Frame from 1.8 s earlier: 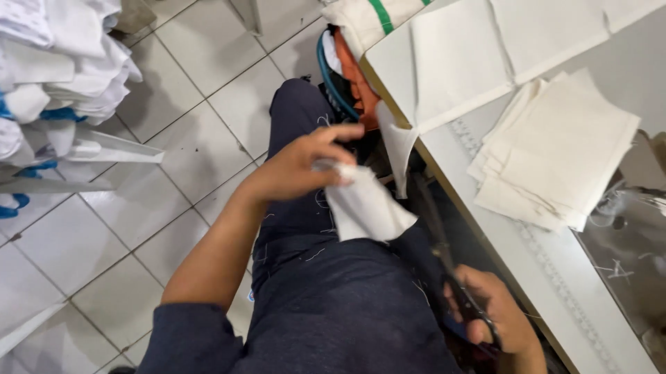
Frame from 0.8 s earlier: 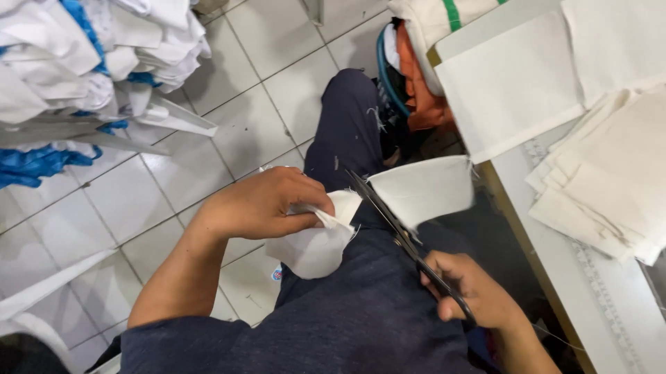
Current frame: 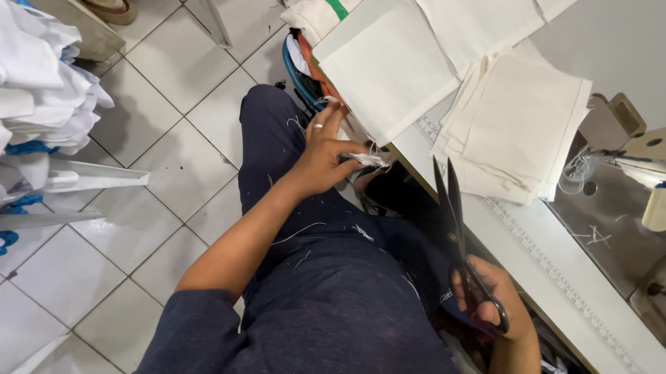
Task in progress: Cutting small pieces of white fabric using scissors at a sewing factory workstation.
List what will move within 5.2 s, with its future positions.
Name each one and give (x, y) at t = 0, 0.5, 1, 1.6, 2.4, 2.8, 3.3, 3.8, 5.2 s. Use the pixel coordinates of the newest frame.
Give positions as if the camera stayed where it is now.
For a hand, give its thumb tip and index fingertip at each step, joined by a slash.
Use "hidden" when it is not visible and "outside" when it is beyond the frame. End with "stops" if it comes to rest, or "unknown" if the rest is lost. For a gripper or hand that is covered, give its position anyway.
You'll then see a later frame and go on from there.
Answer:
large black scissors: (461, 249) (363, 232) (442, 270) (575, 322) (326, 224) (349, 232) (442, 243) (340, 224) (370, 221)
chain of stitched white fabric squares: (395, 73) (390, 79) (412, 66) (412, 66) (356, 56) (360, 49) (387, 52) (362, 68) (422, 44)
small bunch of white fabric squares: (362, 162) (312, 210) (356, 251) (513, 130) stops
thick bunch of white fabric squares: hidden hidden hidden hidden (233, 214) (250, 242) (357, 155) (263, 217) (283, 193)
left hand: (364, 162)/(370, 155) (290, 214)/(295, 216) (347, 249)/(366, 248) (507, 64)/(504, 50) (243, 191)/(205, 202) (267, 215)/(267, 220) (352, 147)/(350, 147) (265, 202)/(262, 198) (285, 176)/(290, 161)
right hand: (487, 309)/(456, 289) (396, 286)/(390, 272) (501, 352)/(451, 304) outside/(541, 354) (361, 280)/(349, 259) (386, 289)/(379, 270) (471, 300)/(439, 280) (364, 277)/(366, 259) (397, 279)/(388, 259)

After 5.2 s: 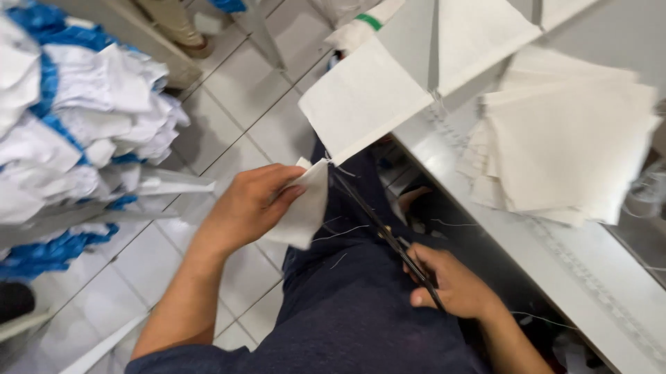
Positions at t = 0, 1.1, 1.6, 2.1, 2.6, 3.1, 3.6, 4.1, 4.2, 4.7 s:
large black scissors: (390, 237) (434, 262) (431, 256) (323, 229) (408, 253) (438, 257) (364, 232) (340, 225) (344, 224) (362, 243)
chain of stitched white fabric squares: (427, 68) (438, 80) (433, 83) (368, 78) (420, 73) (432, 64) (357, 92) (379, 83) (381, 84) (396, 80)
thick bunch of white fabric squares: (302, 206) (382, 183) (376, 188) (259, 216) (264, 88) (372, 163) (295, 226) (287, 236) (287, 233) (292, 228)
left hand: (304, 190)/(309, 178) (382, 175)/(375, 125) (377, 166)/(372, 168) (246, 213)/(238, 219) (263, 123)/(280, 105) (373, 156)/(368, 152) (290, 204)/(291, 210) (273, 211)/(274, 219) (276, 203)/(260, 218) (274, 195)/(282, 209)
right hand: (411, 298)/(410, 277) (453, 329)/(440, 309) (444, 313)/(440, 302) (345, 281)/(354, 265) (427, 312)/(417, 292) (455, 315)/(435, 298) (383, 283)/(390, 272) (355, 272)/(363, 265) (357, 268)/(365, 263) (389, 289)/(386, 281)

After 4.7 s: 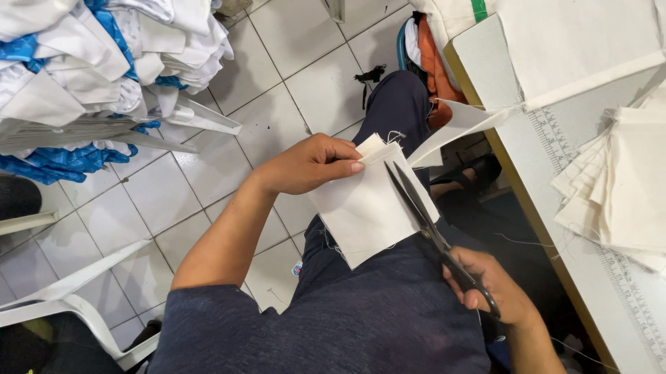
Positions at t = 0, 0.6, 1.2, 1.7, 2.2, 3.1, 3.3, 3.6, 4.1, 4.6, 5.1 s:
large black scissors: (437, 239) (450, 245) (468, 247) (520, 262) (525, 249) (400, 220) (446, 247) (496, 263) (516, 278) (410, 225) (407, 229)
chain of stitched white fabric squares: (546, 68) (546, 68) (546, 68) (546, 68) (546, 68) (546, 68) (546, 68) (546, 68) (546, 75) (501, 72) (509, 70)
thick bunch of white fabric squares: (369, 206) (378, 207) (383, 209) (301, 79) (446, 81) (314, 223) (322, 177) (375, 55) (453, 172) (338, 185) (337, 209)
left hand: (361, 166)/(360, 182) (367, 173)/(374, 187) (372, 175)/(377, 191) (272, 78)/(293, 53) (446, 84)/(435, 103) (316, 206)/(280, 213) (309, 155)/(319, 110) (357, 81)/(391, 72) (471, 160)/(463, 154) (344, 181)/(313, 191) (329, 190)/(323, 191)
right hand: (471, 298)/(449, 283) (500, 299)/(466, 295) (526, 300)/(479, 295) (567, 322)/(511, 305) (547, 303)/(504, 291) (422, 284)/(427, 271) (476, 317)/(460, 292) (524, 335)/(488, 308) (541, 345)/(501, 314) (437, 295)/(428, 272) (421, 291)/(429, 277)

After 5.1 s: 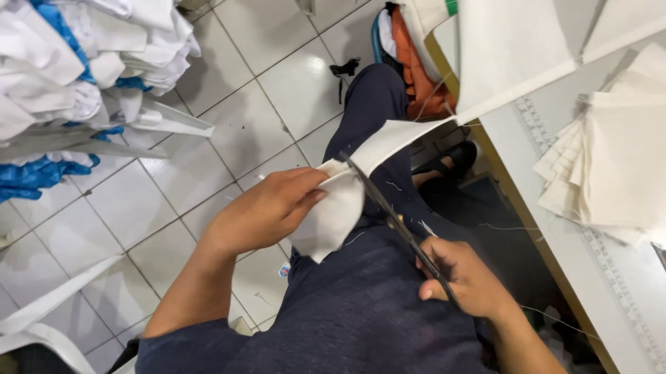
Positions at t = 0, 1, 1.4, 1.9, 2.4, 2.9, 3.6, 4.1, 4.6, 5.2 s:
large black scissors: (400, 226) (490, 260) (499, 251) (384, 211) (453, 236) (474, 228) (472, 234) (381, 218) (422, 231) outside
chain of stitched white fabric squares: (505, 62) (521, 63) (523, 64) (490, 65) (533, 65) (533, 65) (533, 70) (501, 80) outside outside
thick bunch of white fabric squares: (329, 213) (425, 109) (450, 175) (311, 183) (299, 100) outside (422, 178) (306, 219) (310, 214) outside
left hand: (319, 194)/(313, 195) (447, 108)/(437, 85) (465, 155)/(431, 144) (310, 188)/(294, 193) (291, 86)/(299, 68) (418, 27)/outside (434, 150)/(439, 130) (293, 203)/(303, 188) (312, 208)/(310, 179) outside
right hand: (420, 289)/(425, 273) (522, 330)/(488, 304) (521, 320)/(492, 296) (405, 282)/(410, 253) (481, 310)/(460, 283) (488, 288)/(473, 284) (484, 289)/(480, 289) (406, 288)/(416, 263) (454, 297)/(448, 272) outside

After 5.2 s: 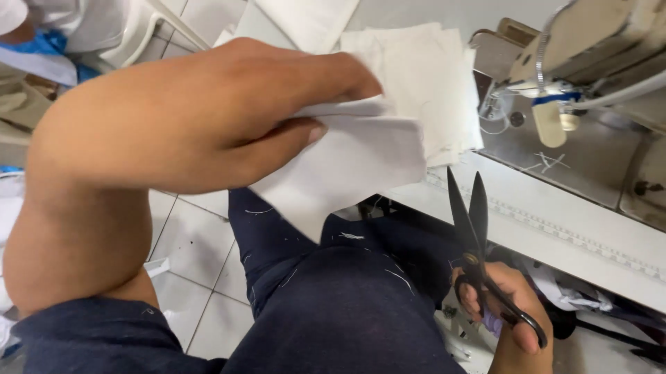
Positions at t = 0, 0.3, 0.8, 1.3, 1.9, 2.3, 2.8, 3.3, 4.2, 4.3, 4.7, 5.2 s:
large black scissors: (476, 265) (506, 267) (532, 274) (427, 267) (228, 272) (244, 273) (334, 252) (339, 247) (341, 239) (329, 229) (237, 260) (319, 242)
chain of stitched white fabric squares: (307, 21) (307, 21) (307, 21) (265, 96) (229, 112) (245, 114) (245, 114) (251, 118) (248, 115) (241, 117) (203, 117) (254, 90)
thick bunch of white fabric squares: (343, 161) (341, 174) (415, 69) (406, 104) stops
bunch of white fabric squares: hidden hidden hidden hidden (153, 284) (177, 299) (274, 183) (291, 204) (274, 196) (265, 203) (186, 274) (226, 230)
left hand: (309, 128)/(362, 119) (329, 117)/(354, 166) (458, 131)/(443, 136) (229, 153)/(226, 149) (157, 278)/(161, 285) (170, 290)/(177, 288) (273, 178)/(279, 173) (284, 196)/(286, 200) (264, 205)/(268, 204) (255, 215)/(257, 213) (184, 282)/(179, 289) (216, 248)/(216, 244)
right hand: (539, 339)/(476, 304) (570, 347)/(499, 308) (586, 364)/(511, 314) (470, 310)/(440, 305) (256, 323)/(276, 288) (267, 320)/(291, 293) (346, 307)/(357, 286) (351, 291)/(361, 276) (355, 280)/(368, 271) (344, 276)/(359, 263) (263, 311)/(280, 279) (342, 293)/(354, 272)

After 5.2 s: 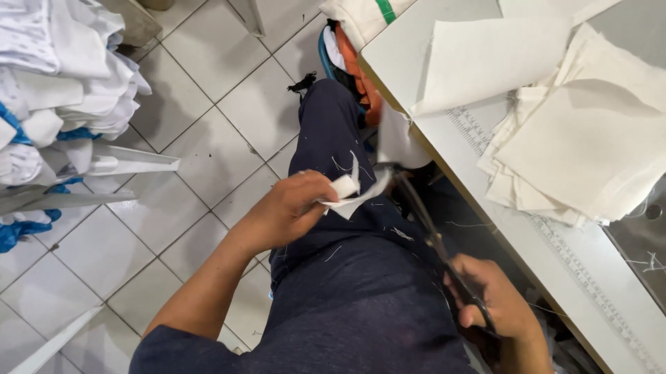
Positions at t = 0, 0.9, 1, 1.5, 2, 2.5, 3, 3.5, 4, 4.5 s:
large black scissors: (435, 245) (395, 221) (354, 225) (414, 249) (474, 251) (330, 228) (450, 245) (383, 229) (377, 226) (462, 252)
chain of stitched white fabric squares: (484, 64) (433, 79) (405, 94) (430, 58) (435, 57) (406, 81) (448, 60) (418, 66) (439, 63) (448, 62)
bunch of white fabric squares: (352, 191) (326, 191) (287, 211) (277, 187) (399, 150) (278, 232) (378, 185) (317, 202) (324, 225) (401, 146)
left hand: (331, 204)/(337, 201) (302, 189)/(315, 193) (268, 214)/(279, 222) (254, 197)/(266, 189) (390, 152)/(403, 151) (263, 229)/(276, 214) (370, 164)/(379, 160) (288, 204)/(301, 202) (296, 219)/(312, 215) (383, 146)/(399, 142)
right hand: (466, 315)/(451, 288) (423, 283)/(413, 262) (383, 288)/(384, 260) (454, 326)/(434, 291) (496, 321)/(474, 297) (359, 293)/(368, 264) (478, 318)/(454, 291) (418, 286)/(407, 270) (407, 289)/(407, 269) (486, 318)/(470, 300)

